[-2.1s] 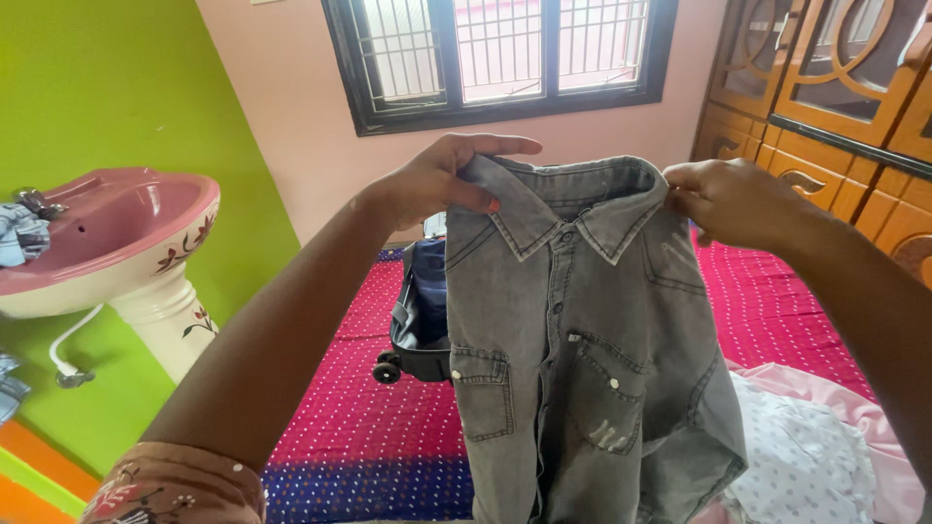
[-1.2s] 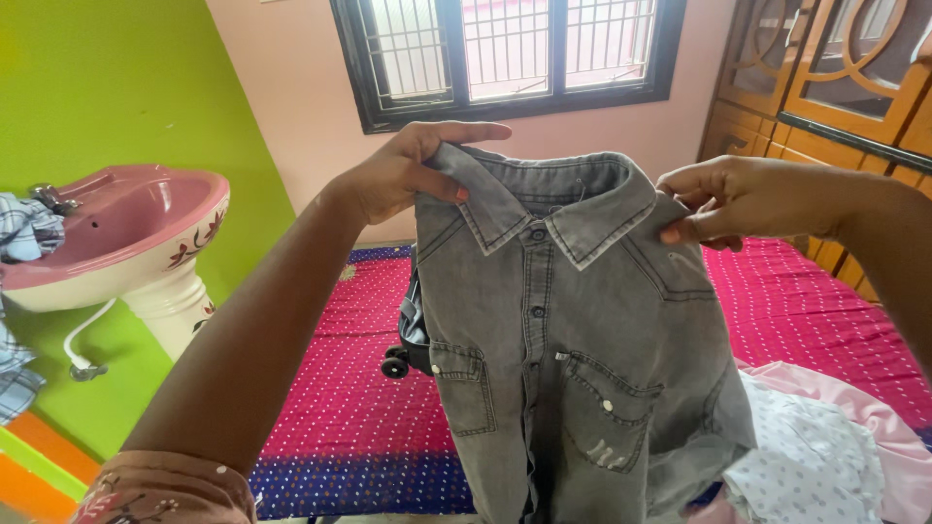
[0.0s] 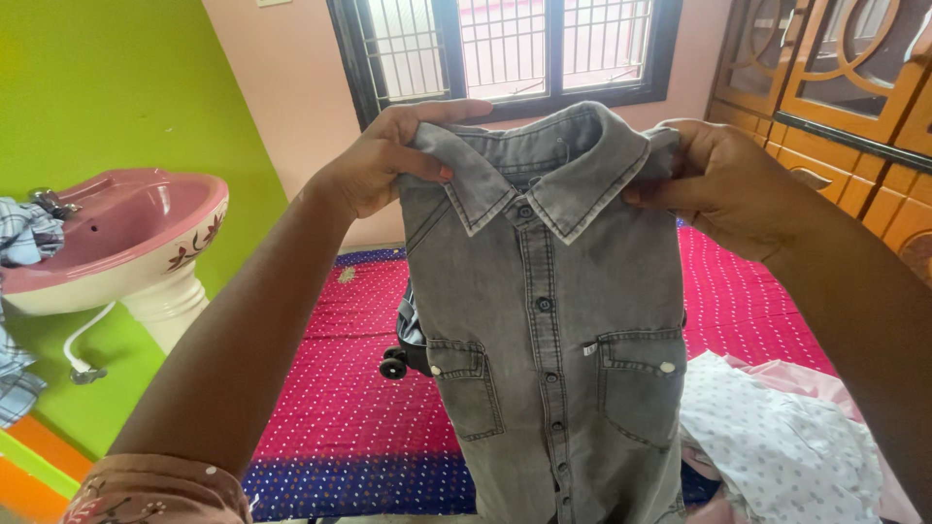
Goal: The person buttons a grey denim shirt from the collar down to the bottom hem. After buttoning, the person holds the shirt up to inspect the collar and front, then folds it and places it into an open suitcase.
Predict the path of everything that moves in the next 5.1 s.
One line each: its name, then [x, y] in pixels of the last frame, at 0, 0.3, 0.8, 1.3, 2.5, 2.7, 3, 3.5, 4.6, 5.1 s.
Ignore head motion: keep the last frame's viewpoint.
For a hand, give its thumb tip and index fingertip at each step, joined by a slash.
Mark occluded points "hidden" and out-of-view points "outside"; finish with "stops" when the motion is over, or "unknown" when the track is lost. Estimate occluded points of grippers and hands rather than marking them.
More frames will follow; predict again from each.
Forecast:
grey denim shirt: [553, 386] [554, 382] [551, 385] [555, 387] [550, 398] [551, 400] [551, 397] [554, 401] [548, 396] [542, 402]
left hand: [440, 182]/[487, 111] [435, 178]/[480, 104] [447, 188]/[502, 116] [451, 189]/[522, 120] [469, 218]/[539, 167] [473, 222]/[543, 174] [473, 225]/[540, 174] [474, 231]/[539, 183] [469, 225]/[525, 177] [454, 221]/[521, 167]
right hand: [636, 194]/[624, 158] [642, 193]/[625, 145] [637, 175]/[620, 160] [634, 193]/[616, 168] [630, 279]/[595, 255] [640, 288]/[634, 284] [633, 272]/[643, 285] [623, 274]/[654, 294] [667, 261]/[666, 262] [654, 253]/[619, 263]

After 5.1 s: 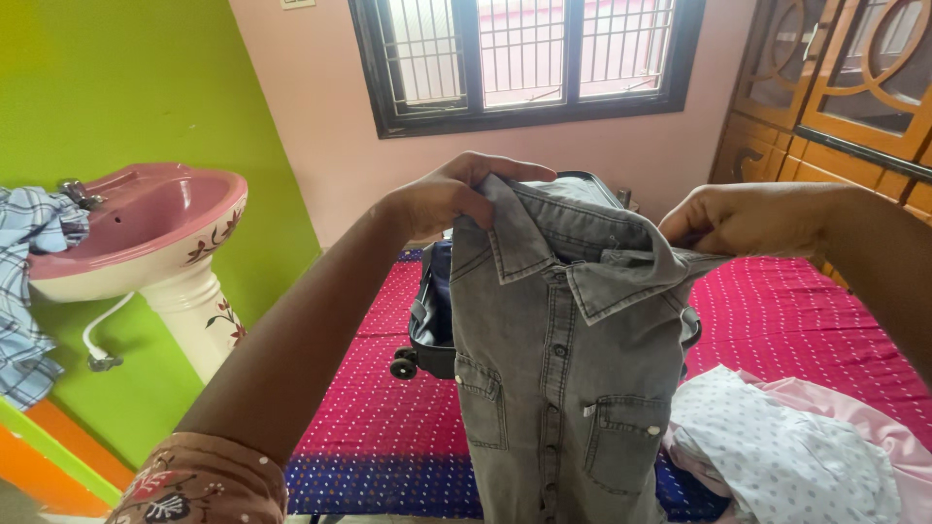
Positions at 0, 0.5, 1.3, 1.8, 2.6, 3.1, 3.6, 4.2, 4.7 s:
grey denim shirt: [561, 412] [563, 411] [569, 408] [581, 413] [577, 412] [573, 417] [587, 403] [581, 385] [582, 375]
left hand: [482, 230]/[550, 180] [473, 218]/[551, 167] [480, 209]/[558, 155] [486, 207]/[585, 158] [487, 203]/[587, 178] [489, 215]/[579, 197] [520, 199]/[547, 135] [538, 174]/[529, 150] [490, 245]/[514, 207]
right hand: [678, 269]/[642, 277] [701, 243]/[679, 247] [665, 237]/[669, 228] [680, 240]/[651, 210] [666, 236]/[644, 214] [658, 245]/[639, 243] [663, 228]/[652, 228] [660, 210]/[651, 209] [663, 188]/[652, 176]

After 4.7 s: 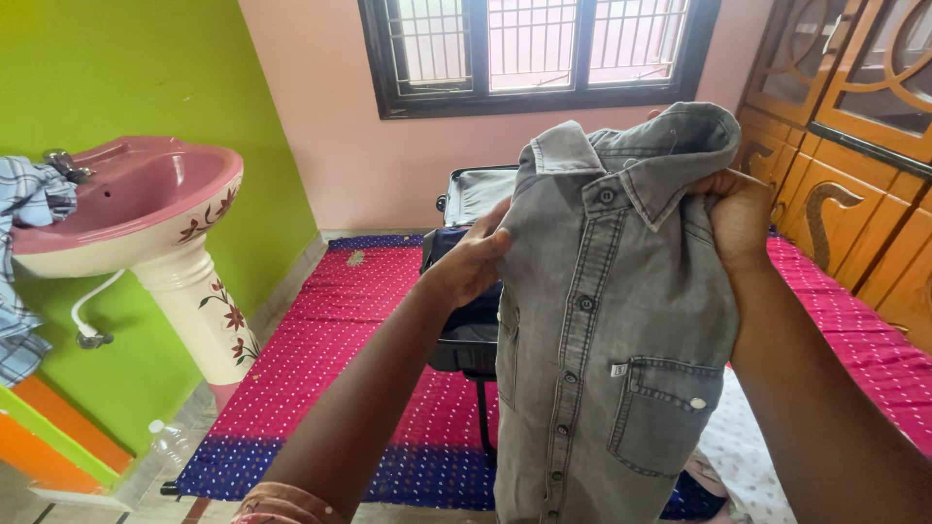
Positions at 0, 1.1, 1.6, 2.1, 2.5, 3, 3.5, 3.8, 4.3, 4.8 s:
grey denim shirt: [597, 378] [620, 336] [595, 312] [531, 308] [520, 321] [532, 325] [539, 333] [547, 334] [500, 212] [507, 198]
left hand: [506, 237]/[530, 195] [536, 401]/[559, 357] [501, 357]/[508, 307] [430, 374]/[462, 317] [451, 295]/[495, 286] [462, 367]/[505, 343] [444, 470]/[490, 436] [448, 433]/[476, 398] [384, 239]/[388, 210] [427, 173]/[439, 158]
right hand: [694, 181]/[683, 168] [763, 79]/[748, 77] [776, 38]/[750, 22] [696, 14]/outside [677, 22]/[661, 7] [679, 29]/[667, 11] [676, 39]/[666, 20] [689, 53]/[683, 33] [680, 83]/[677, 63] [672, 141]/[663, 127]

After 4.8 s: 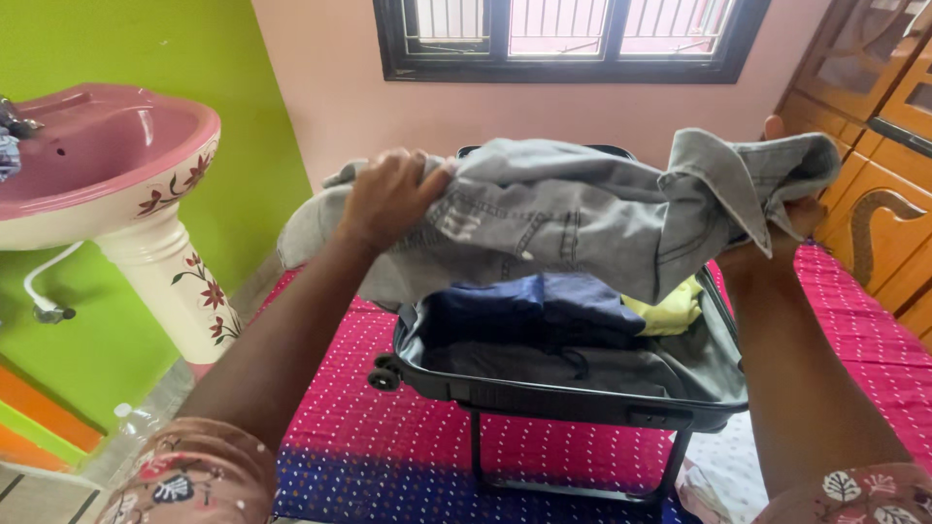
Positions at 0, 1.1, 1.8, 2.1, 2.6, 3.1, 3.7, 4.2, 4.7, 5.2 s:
grey denim shirt: [532, 218] [544, 360] [541, 362] [547, 362] [539, 361] [559, 358] [592, 357] [569, 360] stops
left hand: [432, 184]/[449, 165] [486, 373]/[505, 350] [491, 377]/[504, 358] [488, 377]/[502, 357] [489, 376]/[500, 357] [498, 370]/[510, 347] [571, 421]/[570, 351] [484, 326]/[500, 302] [429, 329]/[431, 298] [404, 285]/[408, 269]
right hand: [754, 161]/[742, 140] [783, 294]/[760, 301] [715, 336]/[703, 274] [751, 324]/[741, 284] [671, 333]/[713, 327] [759, 316]/[761, 308] [807, 338]/[820, 329] [766, 328]/[785, 302] [688, 354]/[699, 329] [690, 355]/[699, 330]

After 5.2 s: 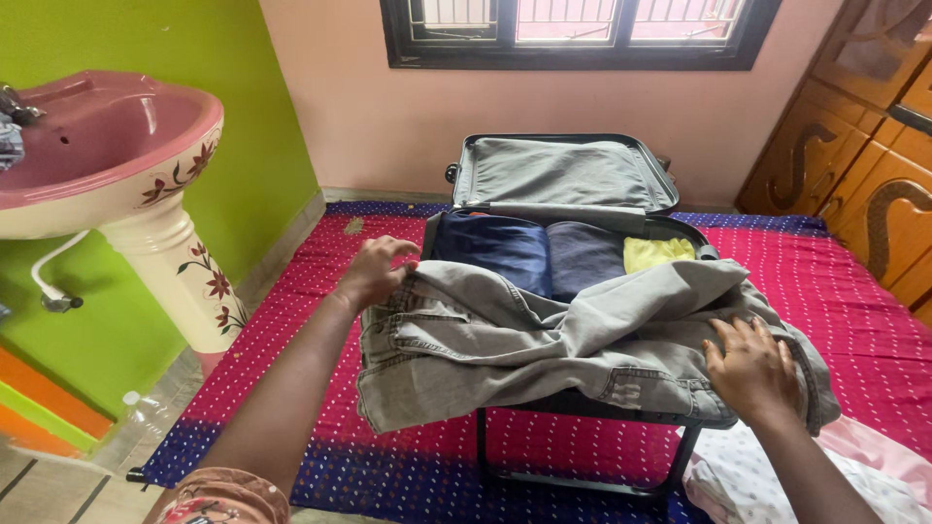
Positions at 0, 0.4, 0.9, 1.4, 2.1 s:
left hand: [411, 268]/[416, 252] [441, 287]/[485, 256] [430, 271]/[429, 271] [430, 298]/[432, 263] [407, 273]/[409, 272]

